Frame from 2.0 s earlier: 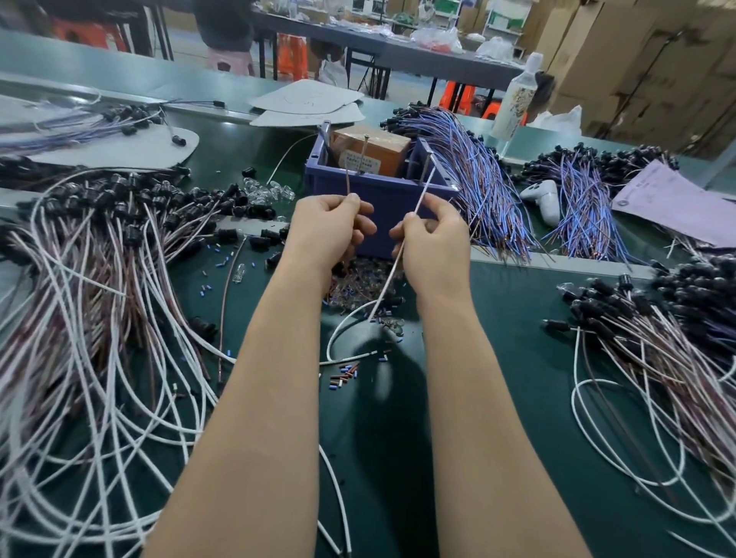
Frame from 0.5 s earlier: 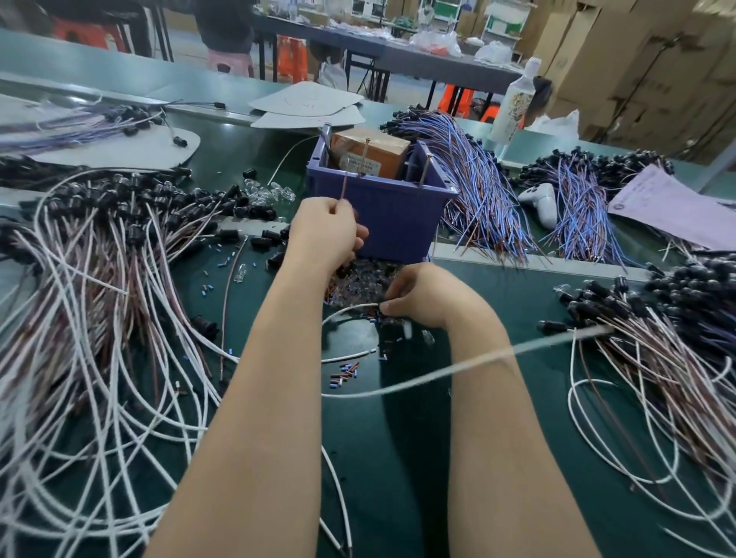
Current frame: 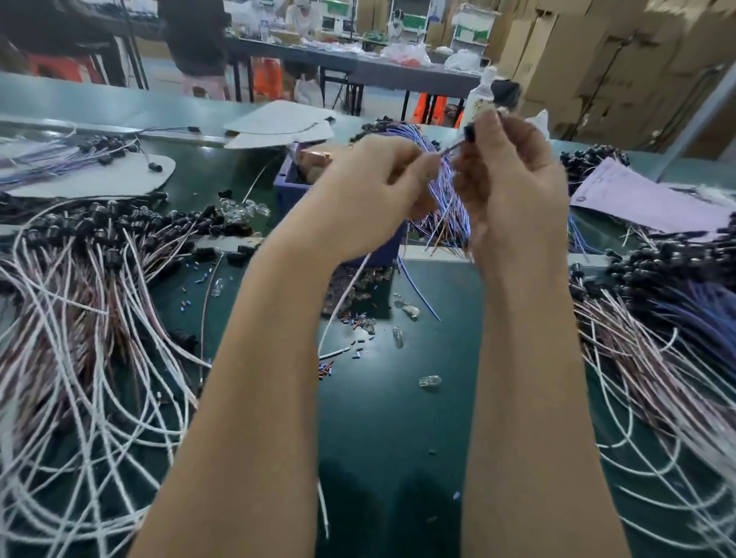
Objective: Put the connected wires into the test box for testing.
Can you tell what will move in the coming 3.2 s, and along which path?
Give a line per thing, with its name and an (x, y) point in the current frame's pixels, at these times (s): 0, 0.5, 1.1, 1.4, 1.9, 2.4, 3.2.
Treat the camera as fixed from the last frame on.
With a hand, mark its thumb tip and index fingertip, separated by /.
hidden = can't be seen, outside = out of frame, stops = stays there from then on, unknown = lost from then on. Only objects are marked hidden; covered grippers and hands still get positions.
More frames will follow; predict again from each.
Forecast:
white and brown wire pair with black socket: (443, 155) (644, 165) (600, 322) hidden hidden hidden hidden
left hand: (435, 163)/(430, 189) (669, 165)/(661, 174) (591, 283)/(588, 298) (438, 221)/(447, 226) (156, 225)/(154, 220) (137, 238)/(144, 237) (286, 205)/(288, 199)
right hand: (477, 114)/(477, 122) outside (606, 334)/(612, 342) (463, 256)/(467, 273) (234, 274)/(220, 271) (227, 301)/(229, 293) (335, 295)/(336, 304)

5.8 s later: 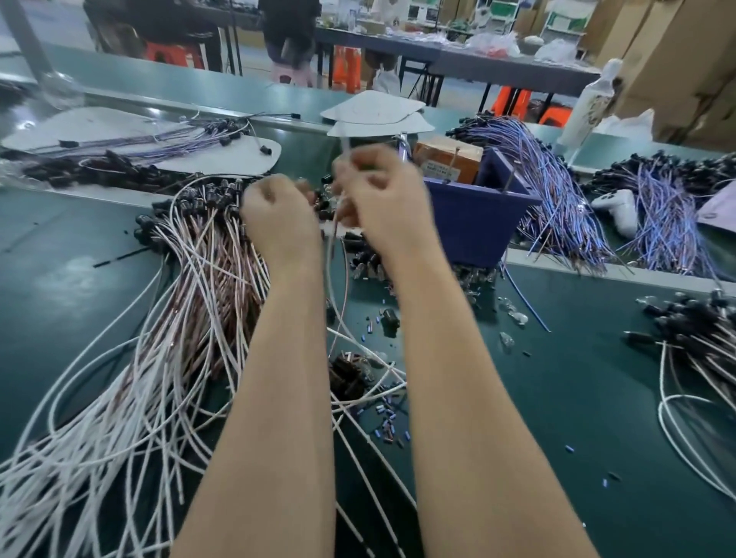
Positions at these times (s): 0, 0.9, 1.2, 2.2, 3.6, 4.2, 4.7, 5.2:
white and brown wire pair with black socket: (333, 242) (535, 223) (562, 229) (548, 222) (455, 297) (436, 316) (430, 311) (458, 330)
left hand: (279, 181)/(291, 176) (479, 234)/(484, 246) (471, 229)/(474, 245) (475, 203)/(479, 219) (452, 205)/(479, 207) (508, 238)/(526, 259) (487, 251)/(498, 275) (477, 228)/(496, 247)
right hand: (338, 167)/(337, 169) (536, 218)/(514, 232) (571, 219)/(554, 222) (543, 218)/(535, 212) (445, 291)/(442, 318) (531, 202)/(522, 204) (571, 235)/(572, 234) (476, 223)/(467, 227)

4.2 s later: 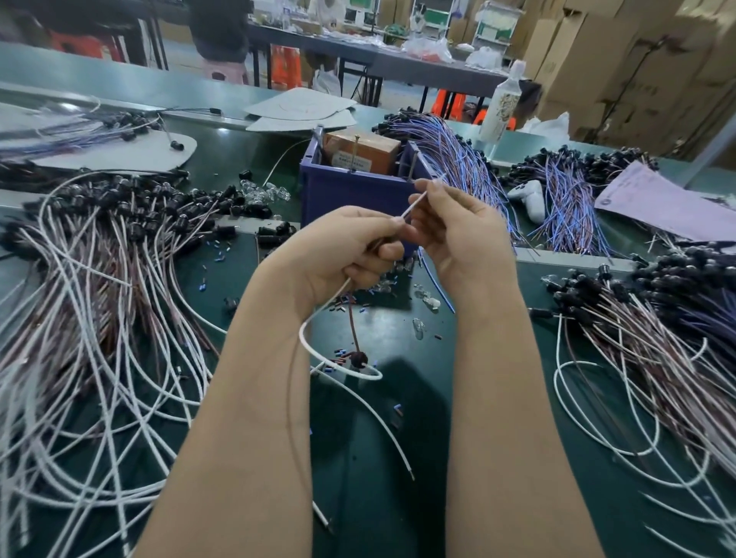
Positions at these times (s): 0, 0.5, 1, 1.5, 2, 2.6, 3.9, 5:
white and brown wire pair with black socket: (339, 305) (334, 301) (366, 318) (379, 318) (380, 312) (380, 312) (381, 313) (354, 268)
left hand: (403, 222)/(420, 241) (388, 236)/(397, 260) (379, 214)/(395, 232) (336, 209)/(363, 220) (343, 206)/(368, 220) (349, 206)/(374, 218) (355, 204)/(372, 224) (404, 216)/(396, 243)
right hand: (424, 186)/(413, 188) (470, 218)/(468, 217) (376, 209)/(367, 213) (418, 211)/(416, 205) (414, 220)/(412, 200) (413, 222)/(409, 199) (413, 217)/(407, 199) (395, 207)/(394, 222)

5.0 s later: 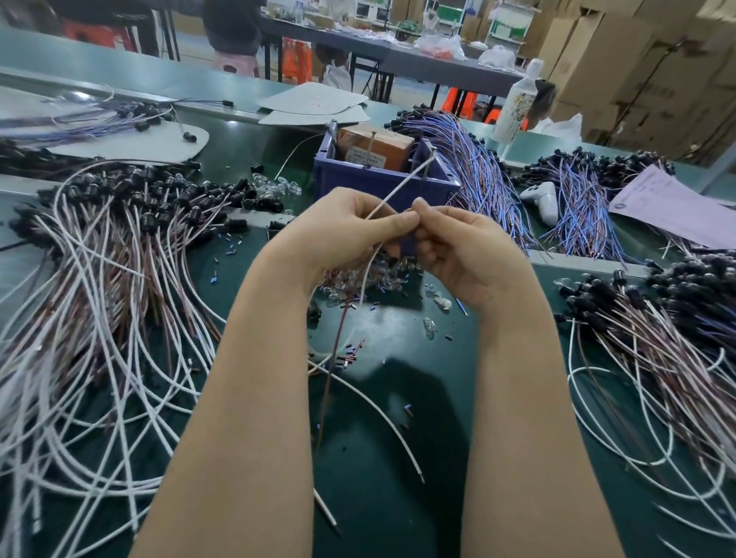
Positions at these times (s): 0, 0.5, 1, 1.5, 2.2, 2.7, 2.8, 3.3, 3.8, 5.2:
white and brown wire pair with black socket: (366, 265) (368, 269) (364, 273) (360, 266) (357, 274) (370, 275) (370, 267) (367, 261) (375, 252) (390, 234)
small clear bulb: hidden hidden hidden hidden (411, 266) (417, 247) (423, 221) (414, 223) (415, 209) (421, 187)
left hand: (418, 214)/(409, 241) (404, 207)/(387, 245) (399, 212)/(393, 240) (400, 206)/(393, 236) (380, 191)/(375, 218) (398, 232)/(399, 225) (398, 234)/(402, 224) (402, 229)/(407, 224) (404, 225)/(411, 217) (408, 203)/(414, 199)
right hand: (409, 205)/(407, 219) (407, 191)/(402, 204) (405, 192)/(393, 206) (407, 184)/(394, 201) (402, 261)/(408, 263) (428, 251)/(415, 248) (431, 229)/(425, 217) (416, 218)/(415, 217) (425, 197)/(419, 197) (427, 185)/(412, 171)

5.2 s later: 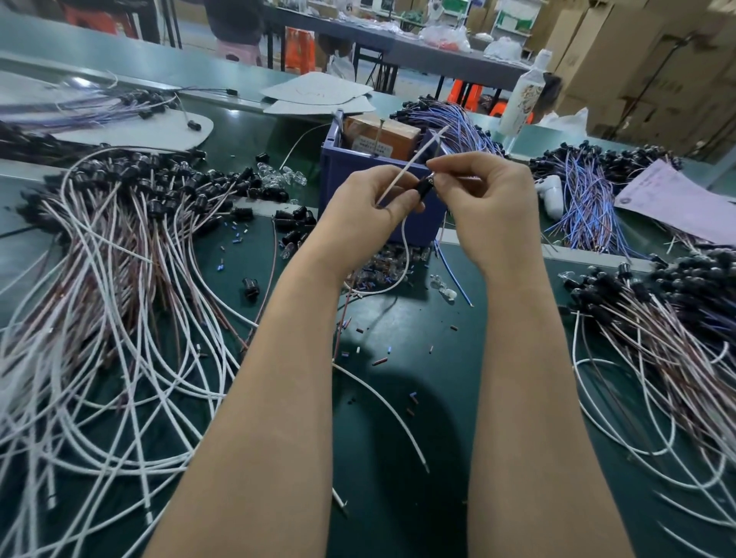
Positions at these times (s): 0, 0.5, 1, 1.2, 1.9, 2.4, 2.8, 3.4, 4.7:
white and brown wire pair with black socket: (400, 224) (397, 220) (391, 217) (399, 222) (384, 235) (384, 241) (334, 310) (335, 332) (390, 327)
small clear bulb: (432, 177) (427, 168) (424, 170) (437, 170) (421, 192) (416, 194) hidden hidden hidden
left hand: (418, 194)/(425, 189) (411, 196)/(414, 180) (416, 187)/(423, 171) (426, 182)/(428, 178) (416, 198)/(418, 197) (413, 205)/(413, 203) (287, 99)/(322, 115) (264, 117)/(299, 127) (362, 173)/(387, 192)
right hand: (438, 175)/(424, 160) (437, 167)/(436, 154) (427, 170)/(421, 162) (443, 161)/(439, 158) (422, 189)/(422, 189) (408, 196)/(403, 200) (432, 268)/(441, 282) (325, 340)/(333, 331) (429, 202)/(428, 180)

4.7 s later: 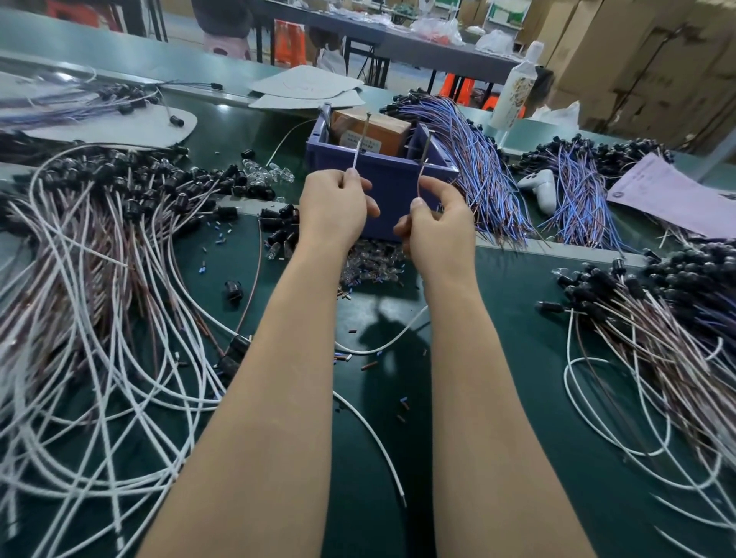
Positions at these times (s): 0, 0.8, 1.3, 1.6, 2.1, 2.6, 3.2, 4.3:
white and brown wire pair with black socket: (379, 328) (381, 327) (381, 327) (382, 328) (382, 328) (381, 327) (378, 302) (368, 234)
left hand: (347, 169)/(374, 189) (354, 170)/(378, 191) (355, 169)/(379, 190) (358, 167)/(380, 187) (355, 168)/(378, 188) (361, 167)/(381, 188) (369, 174)/(370, 197) (406, 210)/(405, 229)
right hand: (418, 199)/(416, 176) (421, 201)/(417, 177) (421, 201)/(421, 177) (419, 199)/(419, 175) (421, 201)/(419, 177) (419, 201)/(417, 177) (366, 223)/(355, 226) (405, 205)/(402, 206)

